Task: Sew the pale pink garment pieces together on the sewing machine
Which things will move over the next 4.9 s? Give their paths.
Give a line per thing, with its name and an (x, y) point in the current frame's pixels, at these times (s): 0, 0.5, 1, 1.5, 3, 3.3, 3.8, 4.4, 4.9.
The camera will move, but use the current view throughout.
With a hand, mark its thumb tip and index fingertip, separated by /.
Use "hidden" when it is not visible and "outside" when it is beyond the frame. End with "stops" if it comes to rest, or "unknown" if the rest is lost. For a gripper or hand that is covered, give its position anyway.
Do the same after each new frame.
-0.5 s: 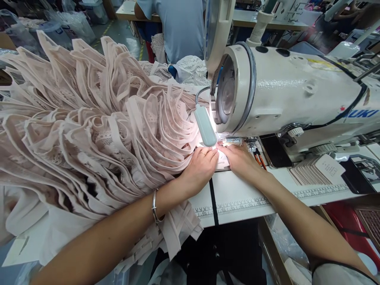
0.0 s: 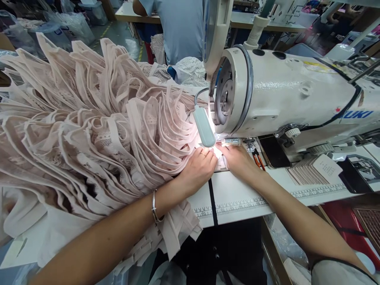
pale pink lace garment: (181, 158) (174, 153) (175, 153) (175, 153) (176, 146) (176, 144) (176, 141) (174, 136) (170, 135)
left hand: (209, 158)/(211, 158) (202, 156)/(205, 158) (206, 159)/(210, 163) (209, 158)/(207, 162) (206, 152)/(209, 155) (206, 147)/(211, 147) (204, 154)/(202, 160) (196, 145)/(199, 147) (198, 147)/(201, 147)

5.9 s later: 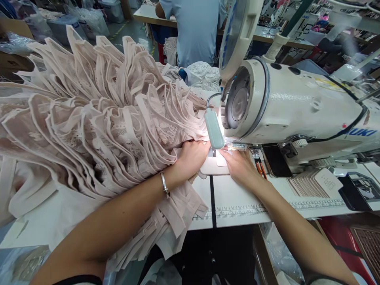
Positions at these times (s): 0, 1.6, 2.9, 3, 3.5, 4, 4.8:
small pale pink fabric tab: (328, 181) hidden (224, 163) (224, 163) (221, 166) (228, 167) (225, 166)
left hand: (205, 148)/(206, 147) (209, 166)/(210, 168) (212, 171)/(219, 163) (212, 171)/(220, 162) (211, 164)/(214, 166) (217, 167)/(220, 162) (216, 163)/(219, 160)

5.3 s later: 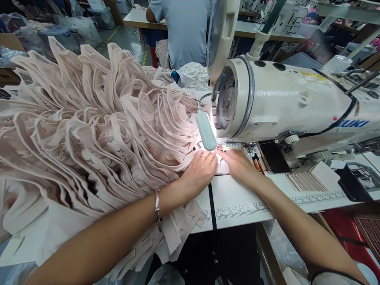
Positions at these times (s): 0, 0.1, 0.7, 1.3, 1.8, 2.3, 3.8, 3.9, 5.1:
pale pink lace garment: (181, 161) (181, 161) (176, 147) (176, 147) (177, 149) (177, 150) (177, 144) (177, 144) (175, 139)
left hand: (212, 162)/(214, 160) (212, 162)/(215, 159) (205, 157)/(204, 160) (210, 156)/(209, 161) (210, 159)/(210, 164) (208, 162)/(207, 166) (205, 153)/(207, 155) (205, 153)/(205, 157) (199, 151)/(204, 147)
right hand: (224, 159)/(212, 153) (223, 159)/(212, 153) (229, 162)/(213, 159) (232, 158)/(219, 160) (232, 158)/(220, 160) (227, 163)/(215, 168) (228, 160)/(212, 154) (228, 160)/(212, 154) (229, 159)/(215, 153)

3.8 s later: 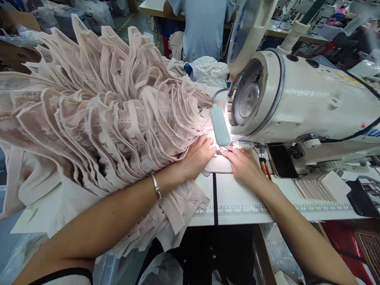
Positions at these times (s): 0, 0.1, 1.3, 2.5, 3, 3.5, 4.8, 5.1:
pale pink lace garment: (185, 138) (185, 137) (183, 133) (180, 130) (180, 130) hidden hidden hidden
small pale pink fabric tab: (336, 184) (336, 184) (336, 184) (336, 184) (336, 184) (336, 184) (245, 169) (238, 169)
left hand: (212, 149)/(214, 152) (212, 149)/(211, 154) (207, 147)/(211, 144) (208, 146)/(210, 142) (206, 148)/(208, 145) (213, 163)/(213, 173) (214, 167)/(222, 163) (214, 165)/(222, 161)
right hand: (234, 159)/(219, 152) (234, 159)/(219, 151) (236, 158)/(222, 151) (234, 157)/(221, 149) (233, 155)/(223, 149) (246, 166)/(242, 156) (251, 160)/(252, 163) (241, 177)/(245, 172)

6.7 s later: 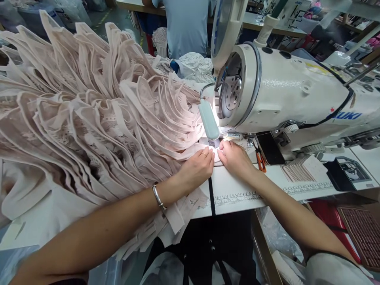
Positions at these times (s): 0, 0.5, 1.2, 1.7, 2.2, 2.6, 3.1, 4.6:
pale pink lace garment: (184, 153) (185, 152) (182, 155) (182, 153) (180, 152) (180, 152) (180, 151) (177, 137)
right hand: (221, 150)/(220, 152) (220, 148)/(220, 152) (223, 154)/(211, 150) (229, 152)/(213, 145) (226, 151)/(212, 144) (226, 152)/(212, 144) (227, 151)/(214, 147) (229, 148)/(221, 151)

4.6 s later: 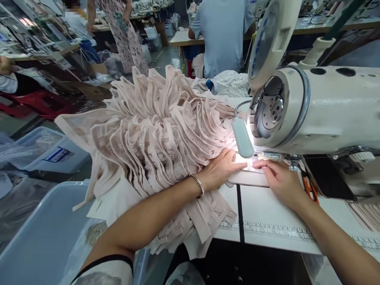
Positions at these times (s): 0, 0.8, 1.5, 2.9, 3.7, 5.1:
pale pink lace garment: (208, 149) (210, 158) (209, 158) (208, 155) (210, 149) (209, 140)
small pale pink fabric tab: (252, 174) (253, 175) (248, 175) (246, 175) (245, 175) (252, 169)
left hand: (240, 167)/(242, 166) (242, 169)/(242, 172) (241, 171)/(239, 174) (236, 168)/(239, 172) (237, 168)/(240, 167) (239, 161)/(240, 154)
right hand: (264, 166)/(253, 168) (262, 167)/(253, 171) (251, 168)/(250, 173) (259, 175)/(244, 175) (260, 171)/(243, 167) (262, 167)/(249, 162)

